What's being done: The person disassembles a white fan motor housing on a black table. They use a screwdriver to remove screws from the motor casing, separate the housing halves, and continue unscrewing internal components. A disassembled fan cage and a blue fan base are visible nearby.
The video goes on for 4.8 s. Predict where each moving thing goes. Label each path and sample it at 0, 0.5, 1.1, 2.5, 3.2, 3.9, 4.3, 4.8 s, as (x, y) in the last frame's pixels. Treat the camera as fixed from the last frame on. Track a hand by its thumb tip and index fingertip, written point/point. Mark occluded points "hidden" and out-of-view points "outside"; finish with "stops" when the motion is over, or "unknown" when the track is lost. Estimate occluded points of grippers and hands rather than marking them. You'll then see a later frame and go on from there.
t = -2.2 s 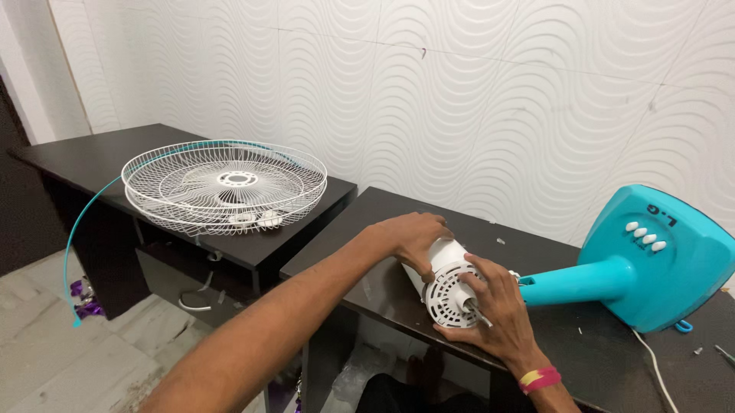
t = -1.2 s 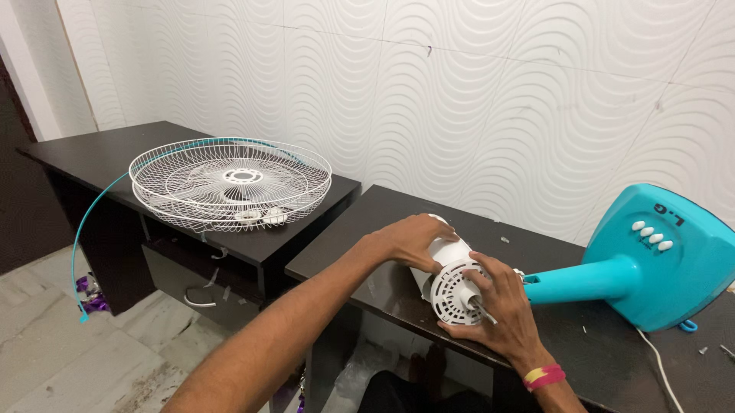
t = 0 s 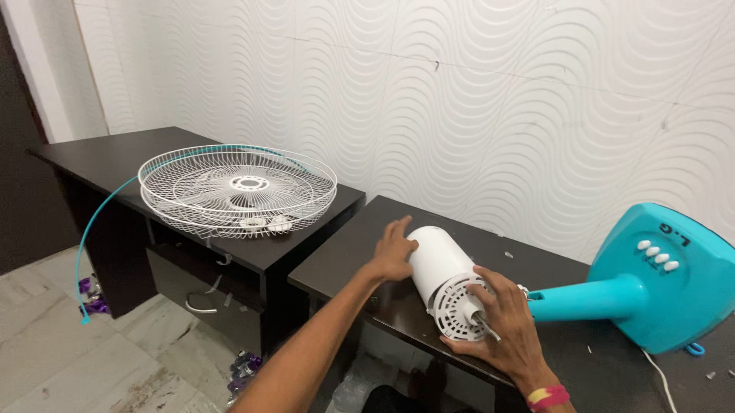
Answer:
white cylindrical motor cover: (440, 260) (438, 259) (441, 260) (435, 250) (443, 229) stops
left hand: (402, 269)/(413, 252) (405, 267)/(406, 254) (413, 261)/(414, 244) (433, 282)/(430, 237) (393, 271)/(398, 252) (419, 276)/(410, 270) stops
right hand: (443, 341)/(468, 284) (442, 340)/(468, 283) (443, 341)/(469, 284) (442, 343)/(468, 287) (440, 342)/(467, 286) (440, 342)/(469, 282) (444, 334)/(477, 278) (450, 337)/(484, 280)

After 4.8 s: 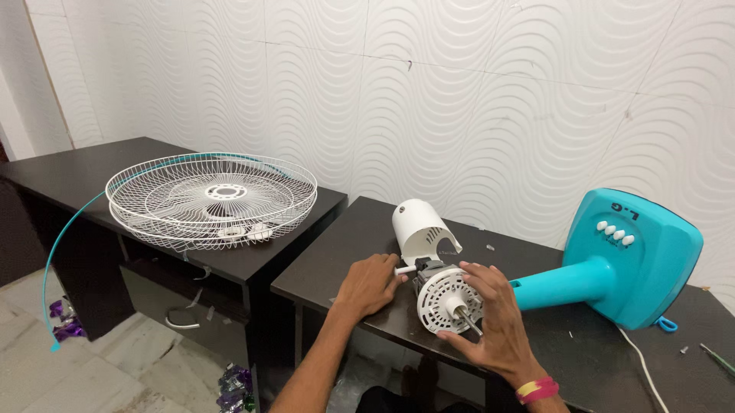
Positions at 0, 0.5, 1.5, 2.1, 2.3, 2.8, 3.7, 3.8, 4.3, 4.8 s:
green screwdriver: (719, 360) (719, 360) (719, 360) (719, 360) (719, 360) (719, 360) (725, 366) (730, 368) (650, 326) (503, 297)
left hand: (406, 275)/(392, 269) (399, 283)/(394, 258) (445, 326)/(427, 247) (467, 315)/(439, 238) (468, 317)/(434, 232) (452, 311)/(452, 245) (456, 313)/(450, 240) (455, 311)/(451, 239) (453, 320)/(455, 240) (455, 289)/(454, 247)
right hand: (436, 335)/(465, 275) (444, 333)/(470, 277) (451, 269)/(463, 232) (453, 266)/(465, 236) (454, 273)/(468, 238) (450, 303)/(471, 246) outside outside (638, 325)/(652, 326) (484, 294)/(491, 289)

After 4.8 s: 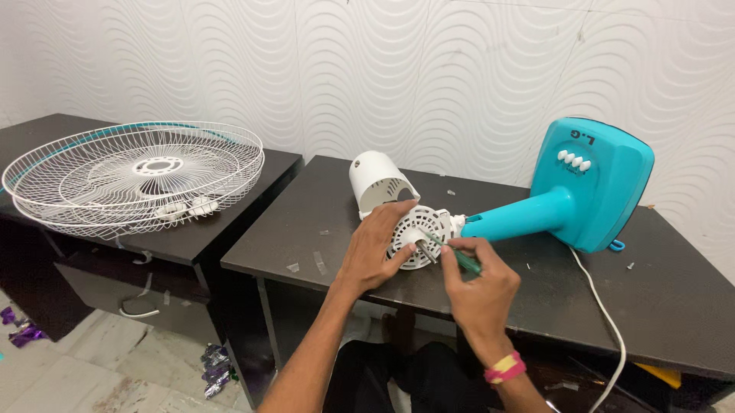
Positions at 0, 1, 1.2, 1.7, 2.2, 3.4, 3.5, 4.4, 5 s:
green screwdriver: (454, 252) (441, 250) (441, 252) (438, 250) (432, 248) (437, 245) (437, 246) (434, 252) (426, 247)
left hand: (416, 246)/(412, 202) (412, 229)/(406, 203) stops
right hand: (446, 248)/(452, 241) (434, 246)/(449, 244) (433, 245)/(445, 243) (426, 248)/(442, 240) (432, 253)/(437, 248) (442, 245)/(449, 239) (438, 247)/(444, 241) (435, 254)/(442, 242) (435, 256)/(439, 251)

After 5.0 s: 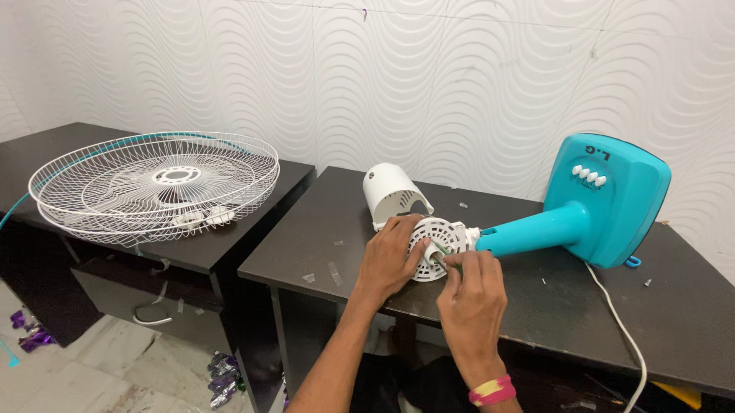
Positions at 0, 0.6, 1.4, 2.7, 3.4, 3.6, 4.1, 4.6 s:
green screwdriver: (448, 255) (447, 254) (450, 259) (459, 262) (459, 263) (460, 264) (457, 261) (456, 255)
left hand: (425, 238)/(418, 218) (425, 239)/(418, 219) (424, 238)/(420, 218) (424, 241)/(400, 212) (427, 236)/(400, 218) (427, 236)/(402, 219) stops

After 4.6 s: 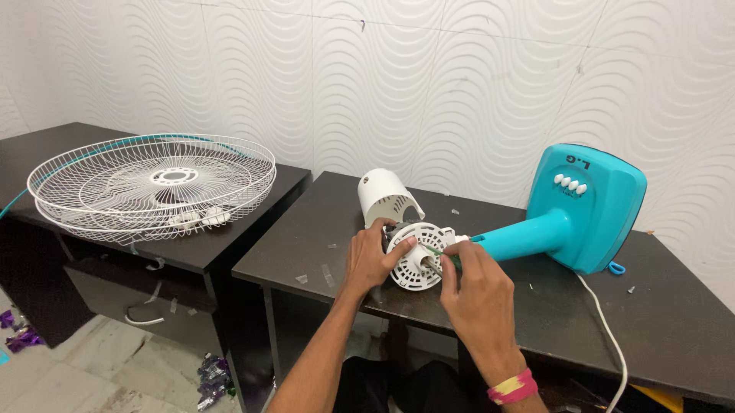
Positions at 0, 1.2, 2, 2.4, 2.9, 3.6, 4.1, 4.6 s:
right hand: (444, 258)/(450, 250) (428, 255)/(439, 237) (438, 246)/(451, 241) (428, 250)/(437, 242) (434, 246)/(447, 242) (438, 251)/(445, 245) (440, 249)/(451, 250) (432, 249)/(446, 236)

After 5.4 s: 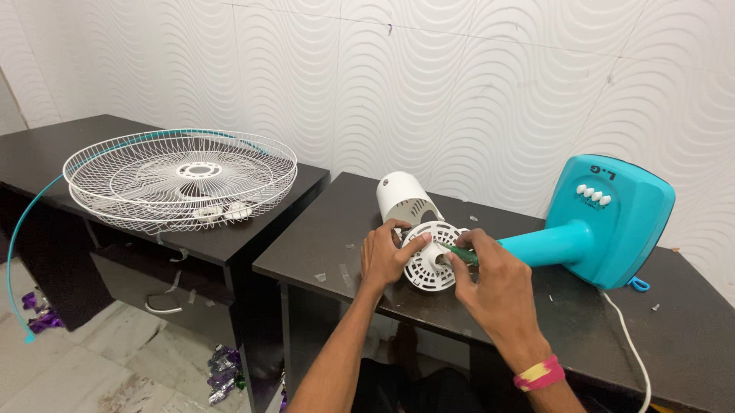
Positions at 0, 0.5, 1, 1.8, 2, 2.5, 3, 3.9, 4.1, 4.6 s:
green screwdriver: (463, 254) (469, 210) (468, 186) (446, 174) (446, 174) (475, 182) (473, 186) (460, 191) stops
left hand: (428, 238)/(408, 230) (429, 219)/(413, 238) (432, 217)/(411, 234) (450, 265)/(434, 192) (453, 261)/(431, 192) (466, 264)/(426, 200) (469, 273)/(428, 205) stops
right hand: (450, 257)/(463, 244) (465, 210)/(467, 208) (469, 166)/(464, 165) (442, 161)/(434, 165) (447, 140)/(435, 154) (479, 159)/(474, 151) (482, 174)/(477, 163) (462, 181)/(463, 173) (454, 184)/(453, 166) (452, 190)/(454, 161)

